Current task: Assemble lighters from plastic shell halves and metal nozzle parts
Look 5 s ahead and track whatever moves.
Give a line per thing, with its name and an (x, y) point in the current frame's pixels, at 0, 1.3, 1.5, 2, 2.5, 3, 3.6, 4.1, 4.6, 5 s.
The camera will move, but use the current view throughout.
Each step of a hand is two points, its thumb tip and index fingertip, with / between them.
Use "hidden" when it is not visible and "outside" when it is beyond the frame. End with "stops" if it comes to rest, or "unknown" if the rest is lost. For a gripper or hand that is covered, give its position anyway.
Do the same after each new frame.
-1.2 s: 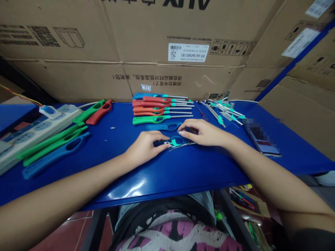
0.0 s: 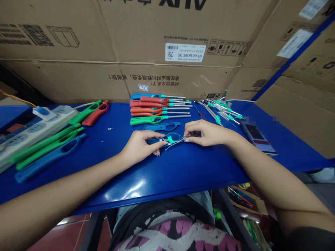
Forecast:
left hand: (167, 142)/(166, 138) (167, 149)/(172, 139) (165, 149)/(170, 141) (166, 149)/(171, 146) (166, 149)/(171, 146) (165, 150)/(173, 146) (164, 149)/(168, 148) (163, 146)/(168, 146) (166, 140)/(167, 133) (172, 145)/(171, 130)
right hand: (187, 141)/(187, 141) (185, 142)/(187, 140) (184, 145)/(181, 142) (183, 148)/(180, 143) (184, 148)/(184, 146) (183, 147)/(184, 147) (223, 110)/(222, 106) (220, 116)/(222, 115) (211, 108)/(213, 108) (168, 143)/(173, 138)

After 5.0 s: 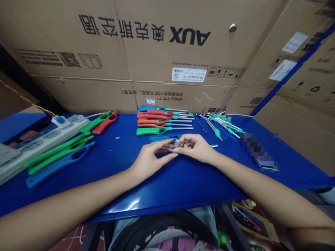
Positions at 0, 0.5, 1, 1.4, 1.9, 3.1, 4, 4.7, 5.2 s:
small translucent gas tank with valve: (175, 142) (163, 139) (164, 143) (165, 146) stops
left hand: (177, 156)/(175, 142) (161, 137)/(167, 143) (167, 144)/(166, 145) (169, 146)/(168, 146) (170, 148)/(169, 147) (172, 150)/(171, 148) (174, 150)/(172, 147) (174, 148)/(172, 146) (173, 147)/(171, 145)
right hand: (173, 153)/(177, 149) (177, 157)/(174, 156) (177, 146)/(179, 147) (176, 150)/(173, 148) (177, 147)/(174, 149) (178, 148)/(177, 151) (176, 145)/(179, 147) (175, 143)/(180, 147) (175, 142)/(178, 145)

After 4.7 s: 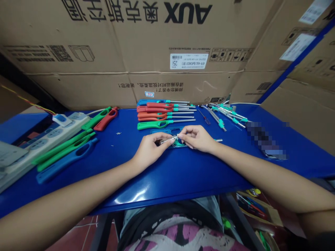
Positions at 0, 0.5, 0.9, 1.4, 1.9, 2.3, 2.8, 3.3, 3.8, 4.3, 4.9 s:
left hand: (175, 140)/(173, 139) (175, 140)/(173, 137) (175, 142)/(174, 139) (170, 144)/(170, 139) (170, 144)/(169, 141) (169, 143)/(168, 142) (168, 144)/(168, 144) stops
right hand: (177, 136)/(181, 139) (177, 135)/(179, 138) (176, 137)/(179, 139) (183, 124)/(181, 127) (181, 130)/(178, 132) (180, 141)/(173, 141) (181, 142)/(173, 141) (181, 140)/(174, 139) (184, 140)/(179, 140) (185, 143)/(186, 142) (186, 141)/(186, 140)

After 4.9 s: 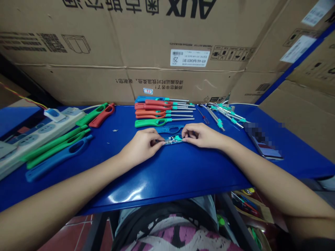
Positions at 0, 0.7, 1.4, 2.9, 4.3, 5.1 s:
blue shell half cover: (165, 130) (165, 130) (165, 130) (171, 130) (170, 139) (171, 136)
left hand: (164, 143)/(166, 143) (172, 153)/(178, 143) (169, 151)/(177, 144) (163, 137)/(169, 128) (160, 146)/(163, 139) (167, 142)/(164, 142)
right hand: (184, 140)/(184, 140) (186, 139)/(184, 142) (199, 119)/(193, 117) (185, 125)/(182, 125) (181, 144)/(177, 136) (179, 141)/(179, 137)

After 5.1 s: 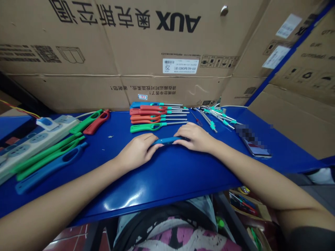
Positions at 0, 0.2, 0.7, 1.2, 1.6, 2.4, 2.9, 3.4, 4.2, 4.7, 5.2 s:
blue lighter body with metal nozzle: (166, 142) (168, 143) (166, 142) (165, 139) (161, 136) (163, 143) (166, 147) (165, 148) (165, 156) (166, 147) (171, 145)
blue shell half cover: (166, 140) (167, 141) (165, 140) (165, 139) (161, 136) (163, 142) (166, 146) (165, 147) (166, 155) (167, 146) (171, 144)
small red-handled screwdriver: (197, 120) (197, 120) (197, 120) (197, 120) (197, 120) (197, 120) (197, 120) (196, 119) (113, 142) (152, 123) (177, 123)
left hand: (162, 145)/(159, 146) (164, 147)/(163, 142) (162, 148)/(164, 141) (160, 146)/(162, 139) (156, 142)/(158, 136) (160, 148)/(162, 145) (161, 152)/(164, 145) (160, 154)/(163, 137) (164, 163)/(164, 156) (165, 153)/(166, 143) (164, 143)/(163, 136)
right hand: (174, 144)/(174, 140) (175, 141)/(175, 141) (178, 142)/(176, 139) (174, 143)/(170, 135) (185, 130)/(183, 129) (177, 141)/(177, 140) (177, 146)/(179, 147) (196, 123)/(197, 117) (120, 140)/(127, 143) (160, 113)/(162, 119) (179, 111)/(178, 119)

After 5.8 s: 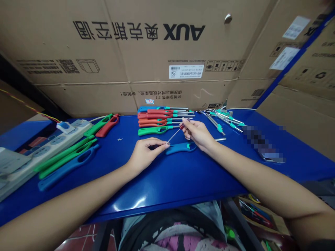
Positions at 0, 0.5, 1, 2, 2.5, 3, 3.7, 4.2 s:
small red-handled screwdriver: (181, 128) (183, 129) (179, 134) (176, 136) (174, 137) (172, 137) (174, 138) (175, 137)
left hand: (170, 146)/(169, 145) (172, 149)/(171, 149) (175, 153)/(174, 153) (173, 158)/(174, 146) (173, 158)/(171, 152) (174, 158)/(172, 152) (175, 159)/(173, 154) (175, 159)/(174, 154)
right hand: (182, 117)/(182, 127) (179, 121)/(182, 126) (179, 135)/(172, 118) (176, 136)/(172, 117) (174, 140)/(169, 123) (171, 141)/(165, 126) (178, 135)/(166, 124) (173, 139)/(169, 130)

